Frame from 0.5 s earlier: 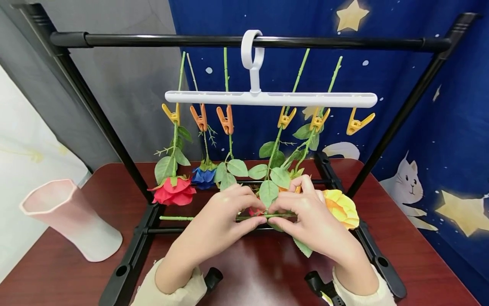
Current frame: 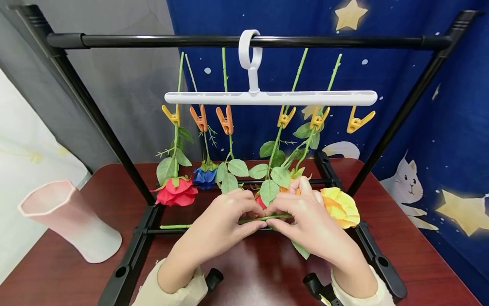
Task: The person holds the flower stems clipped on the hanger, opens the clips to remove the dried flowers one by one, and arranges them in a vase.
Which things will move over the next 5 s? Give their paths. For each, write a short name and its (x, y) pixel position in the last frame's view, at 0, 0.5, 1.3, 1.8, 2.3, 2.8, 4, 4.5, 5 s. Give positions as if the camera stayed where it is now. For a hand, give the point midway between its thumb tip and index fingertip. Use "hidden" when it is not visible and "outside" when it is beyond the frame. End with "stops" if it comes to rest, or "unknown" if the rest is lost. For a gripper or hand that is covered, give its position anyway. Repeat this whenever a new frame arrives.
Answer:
large yellow-orange rose: (338, 207) (344, 212) (312, 223) (300, 208) (279, 187) (242, 152) (135, 111) (106, 104) (83, 105)
left hand: (261, 223) (258, 222) (229, 217) (207, 207) (181, 189) (134, 171) (70, 161) (66, 167) (60, 171)
right hand: (261, 224) (270, 214) (323, 167) (308, 156) (294, 160) (295, 161) (299, 160) stops

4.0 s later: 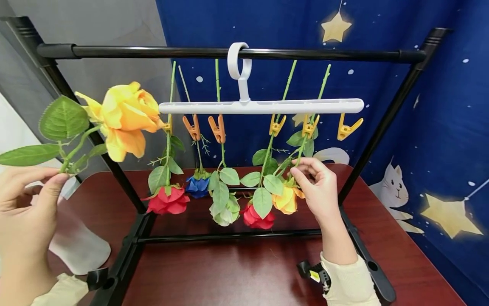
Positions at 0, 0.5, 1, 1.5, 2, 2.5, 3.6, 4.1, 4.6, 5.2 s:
large yellow-orange rose: (125, 117) (95, 110) (70, 111) (73, 117) (45, 125) (53, 127) (40, 131) (40, 147) (27, 147) (26, 143)
left hand: (55, 168) (50, 174) (43, 179) (48, 184) (34, 190) (28, 183) (28, 162) (20, 179) (19, 176) (14, 176)

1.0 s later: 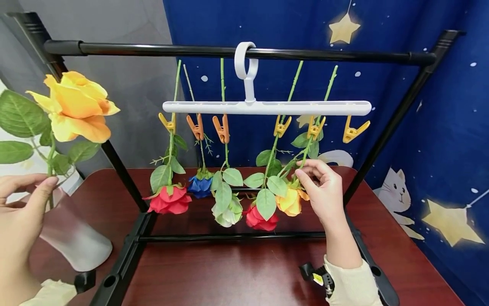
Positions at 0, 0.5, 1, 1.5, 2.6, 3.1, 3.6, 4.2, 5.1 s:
large yellow-orange rose: (75, 109) (77, 116) (50, 123) (58, 124) (45, 129) (44, 145) (32, 144) (30, 141) (34, 139)
left hand: (48, 176) (52, 181) (39, 187) (33, 180) (33, 159) (25, 176) (24, 173) (19, 173) (109, 169)

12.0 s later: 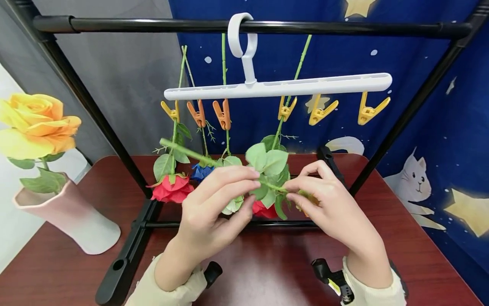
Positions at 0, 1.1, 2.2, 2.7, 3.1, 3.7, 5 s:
small yellow-orange rose: (307, 202) (308, 184) (301, 181) (293, 193) (277, 194) (244, 172) (164, 113)
left hand: (252, 190) (261, 209) (256, 209) (241, 205) (224, 204) (188, 186) (102, 143)
right hand: (283, 197) (264, 209) (264, 205) (290, 177) (311, 156) (291, 142) (273, 137)

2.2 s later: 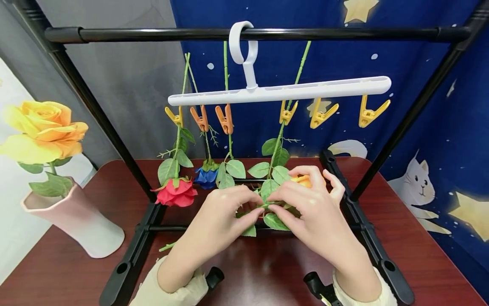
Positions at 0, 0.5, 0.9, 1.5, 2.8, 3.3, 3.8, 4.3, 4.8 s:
small yellow-orange rose: (303, 184) (295, 195) (279, 196) (246, 175) (168, 119) (137, 104) (120, 93) (93, 108) (92, 125)
left hand: (259, 211) (244, 207) (227, 207) (192, 189) (110, 148) (84, 143) (74, 137) (65, 153) (71, 167)
right hand: (266, 207) (292, 179) (313, 159) (293, 144) (275, 140) stops

